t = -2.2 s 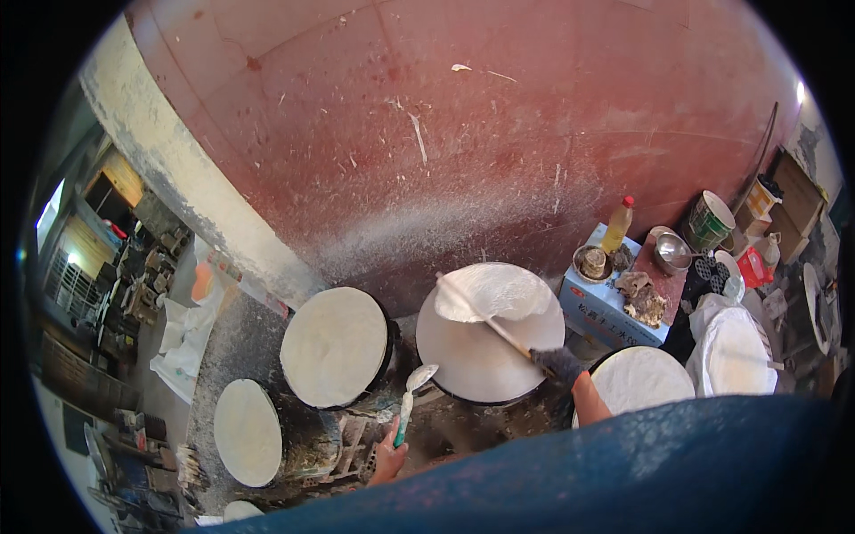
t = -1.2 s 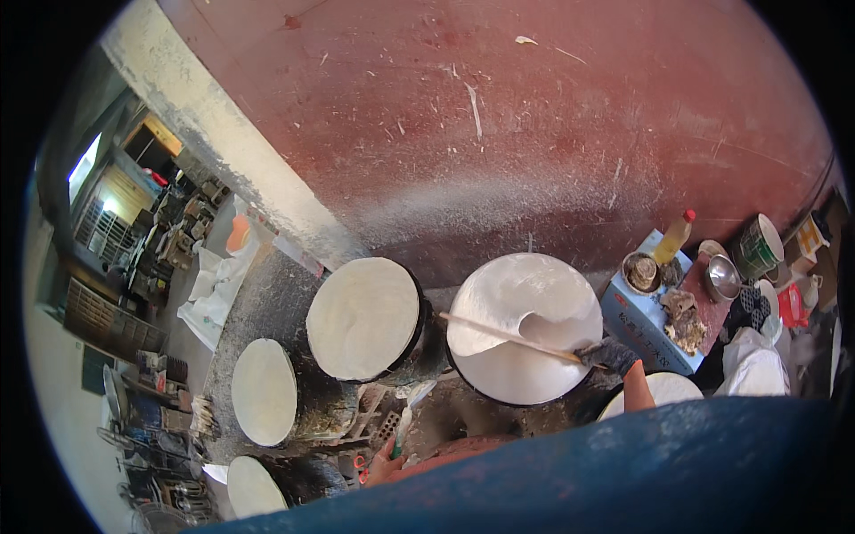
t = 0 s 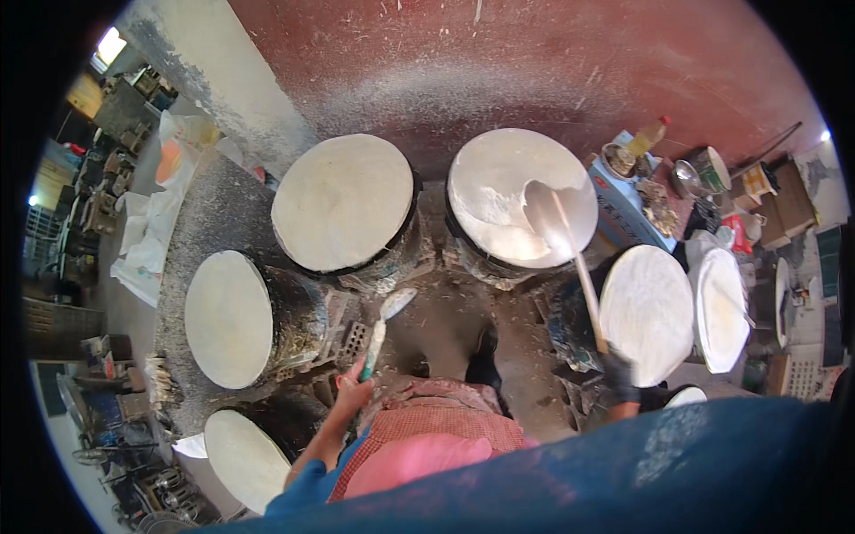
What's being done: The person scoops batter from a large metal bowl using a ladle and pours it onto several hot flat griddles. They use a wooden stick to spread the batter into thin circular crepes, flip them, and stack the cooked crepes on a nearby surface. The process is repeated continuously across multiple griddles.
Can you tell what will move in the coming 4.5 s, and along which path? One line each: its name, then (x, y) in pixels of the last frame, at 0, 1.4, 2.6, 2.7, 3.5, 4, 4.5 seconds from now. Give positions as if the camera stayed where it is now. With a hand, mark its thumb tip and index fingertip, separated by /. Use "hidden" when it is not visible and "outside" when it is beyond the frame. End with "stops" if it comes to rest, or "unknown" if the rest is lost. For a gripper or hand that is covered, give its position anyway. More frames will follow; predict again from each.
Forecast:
metal ladle with green handle: (381, 328) (391, 328) (380, 311) (381, 310) (472, 212) (450, 270) (447, 335)
long flat wooden stick: (583, 274) (493, 252) (536, 229) (533, 227) (581, 247) (518, 267) (568, 240)
left hand: (374, 381)/(368, 355) (384, 374)/(392, 351) (374, 353)/(380, 335) (375, 352)/(380, 333) (478, 245)/(468, 231) (452, 301)/(456, 285) (448, 352)/(457, 340)
right hand: (580, 342)/(582, 337) (541, 311)/(549, 309) (557, 293)/(552, 291) (559, 293)/(556, 290) (584, 314)/(589, 294) (550, 345)/(557, 337) (570, 309)/(577, 307)

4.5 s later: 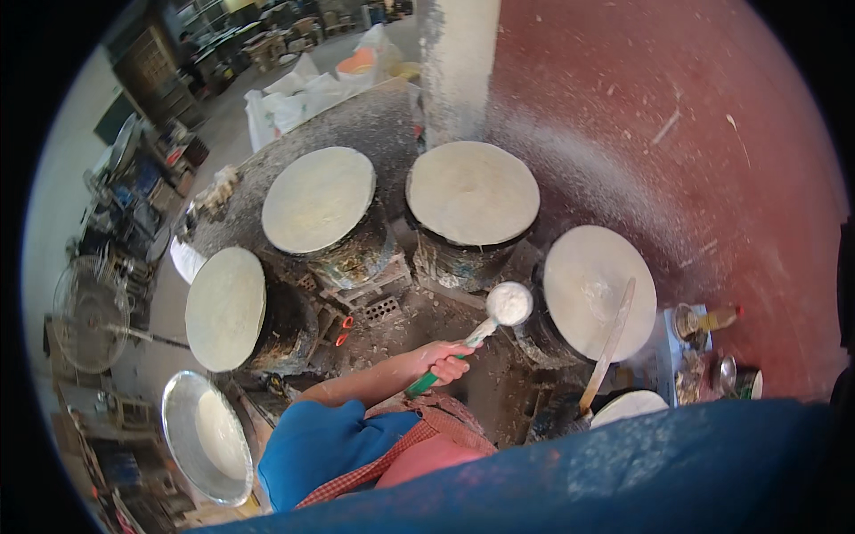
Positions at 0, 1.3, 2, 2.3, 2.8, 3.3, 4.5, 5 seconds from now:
metal ladle with green handle: (478, 335) (354, 302) (344, 310) (363, 317) (503, 414) (502, 426) (230, 467) (242, 456)
long flat wooden stick: (609, 347) (514, 138) (520, 64) (638, 146) (792, 439) (686, 442) (220, 429) (244, 429)
pale round crepe: (473, 192) (472, 200) (454, 150) (533, 221) (727, 531) (689, 514) hidden hidden
left hand: (468, 348)/(481, 345) (354, 326)/(363, 314) (339, 330)/(330, 339) (351, 342)/(340, 350) (474, 422)/(490, 424) (497, 432)/(498, 442) (247, 479)/(246, 475) (248, 455)/(248, 463)
right hand: (572, 399)/(577, 405) (534, 181)/(542, 180) (540, 137)/(551, 143) (614, 239)/(622, 249) (752, 514)/(755, 514) (670, 487)/(669, 486) (231, 415)/(236, 407) (259, 420)/(264, 405)

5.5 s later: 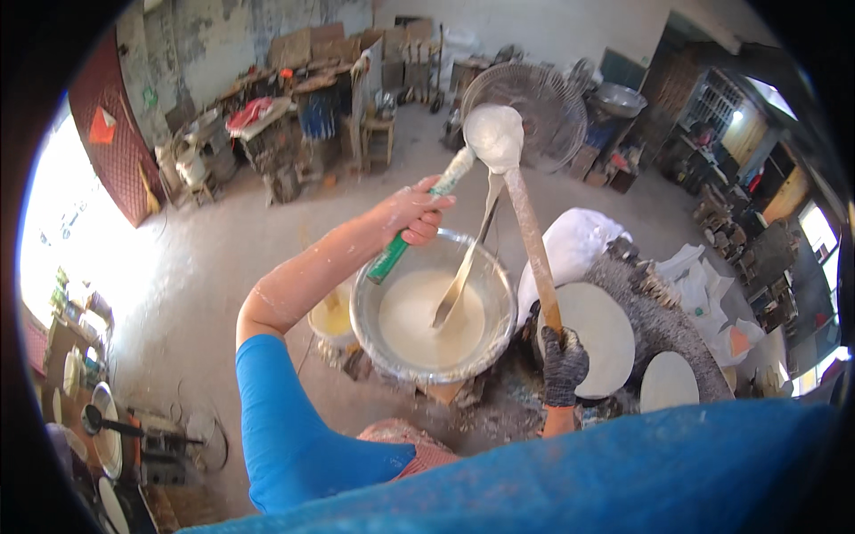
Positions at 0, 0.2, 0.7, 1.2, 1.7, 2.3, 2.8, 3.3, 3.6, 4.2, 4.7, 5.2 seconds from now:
metal ladle with green handle: (453, 174) (444, 140) (465, 276) (609, 424) (686, 513) (714, 495) (659, 470) (657, 471) (654, 472) (628, 469) (617, 458) (612, 458)
long flat wooden stick: (533, 243) (532, 215) (499, 342) (587, 473) outside outside (678, 514) outside (673, 517) (683, 500) (674, 492) (667, 499)
left hand: (451, 204)/(450, 186) (437, 198)/(432, 168) (445, 302)/(441, 300) (595, 430)/(596, 432) (671, 520)/(675, 516) (690, 499)/(708, 492) (638, 469)/(652, 464) (637, 473)/(650, 465) (634, 477)/(647, 467) (614, 479)/(618, 467) (602, 471)/(605, 461) (595, 477)/(599, 463)
right hand: (545, 335)/(556, 335) (541, 330)/(542, 328) (505, 423)/(508, 421) (554, 526)/(552, 530) outside outside outside outside outside outside (660, 532)/(661, 530) outside/(662, 533)

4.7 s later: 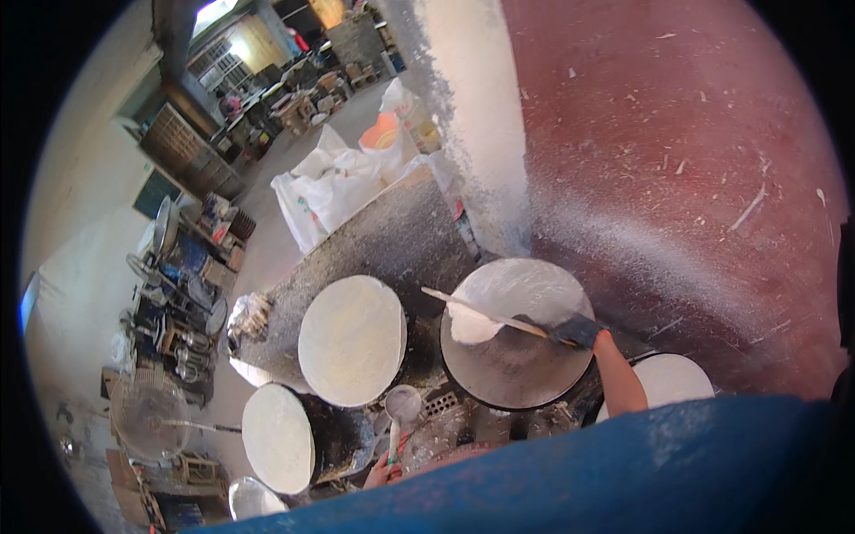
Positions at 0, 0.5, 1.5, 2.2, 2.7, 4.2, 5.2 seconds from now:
metal ladle with green handle: (395, 431) (390, 442) (363, 465) (351, 472) (384, 459) (374, 439) (453, 386)
long flat wooden stick: (492, 315) (492, 339) (471, 372) (535, 388) (524, 375) (570, 339) (513, 396)
left hand: (396, 464)/(395, 446) (397, 479)/(391, 459) (351, 494)/(361, 471) (346, 504)/(357, 481) (373, 493)/(383, 470) (372, 471)/(377, 451) (458, 406)/(456, 403)
right hand: (556, 335)/(555, 327) (561, 340)/(555, 337) (489, 448)/(499, 439) (524, 440)/(529, 435) (533, 448)/(538, 442) (559, 405)/(563, 400) (523, 459)/(532, 449)

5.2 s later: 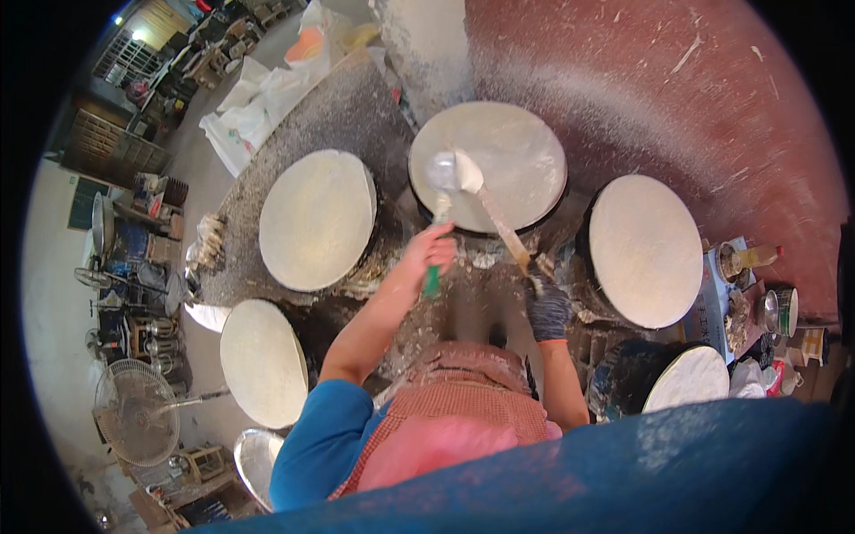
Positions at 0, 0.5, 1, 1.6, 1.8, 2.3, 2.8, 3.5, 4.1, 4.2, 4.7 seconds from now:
metal ladle with green handle: (441, 211) (432, 272) (514, 403) (549, 431) (540, 427) (542, 423) (543, 438) (437, 511) (334, 490) (340, 490) (254, 526)
long flat wooden stick: (501, 223) (522, 230) (684, 413) (682, 470) (704, 497) hidden (721, 487) (539, 528) (311, 478) (329, 486) (285, 500)
round crepe with browned center: hidden (634, 529) (634, 529) (634, 529) (631, 530) (728, 504) (731, 427) hidden hidden hidden hidden
left hand: (451, 232)/(447, 230) (419, 311)/(421, 315) (491, 420)/(505, 413) (525, 443)/(538, 438) (516, 439)/(529, 434) (522, 439)/(535, 433) (531, 456)/(542, 449) (446, 519)/(448, 513) (346, 494)/(346, 492) (344, 492)/(343, 491) (265, 531)/(261, 523)
right hand: (529, 289)/(535, 278) (551, 294)/(560, 289) (635, 455)/(637, 456) (637, 502)/(635, 505) outside (751, 526)/(747, 528) (708, 466)/(705, 465) (624, 390)/(623, 382) (326, 475)/(331, 470) (340, 481)/(343, 472) (330, 516)/(332, 507)

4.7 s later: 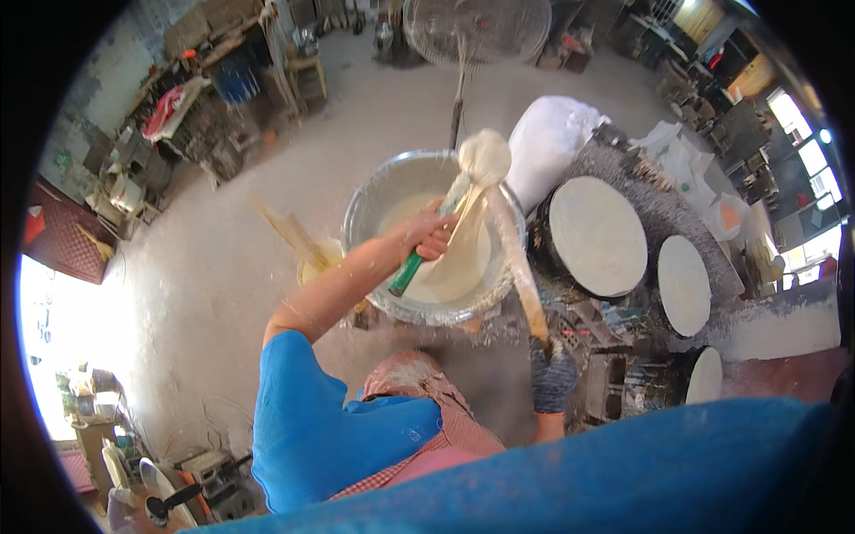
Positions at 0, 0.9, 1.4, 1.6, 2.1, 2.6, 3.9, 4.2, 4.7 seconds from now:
metal ladle with green handle: (454, 196) (529, 216) (575, 490) outside outside outside outside outside (515, 526)
long flat wooden stick: (520, 267) (542, 300) (510, 507) outside outside outside outside outside outside
left hand: (458, 219)/(456, 209) (498, 240)/(497, 235) (562, 484)/(565, 489) outside outside outside outside (499, 525)/(512, 528) (500, 515)/(512, 515)
right hand: (538, 343)/(548, 344) (522, 381)/(521, 385) (439, 520)/(434, 520) (352, 528)/(343, 526) outside outside outside outside outside

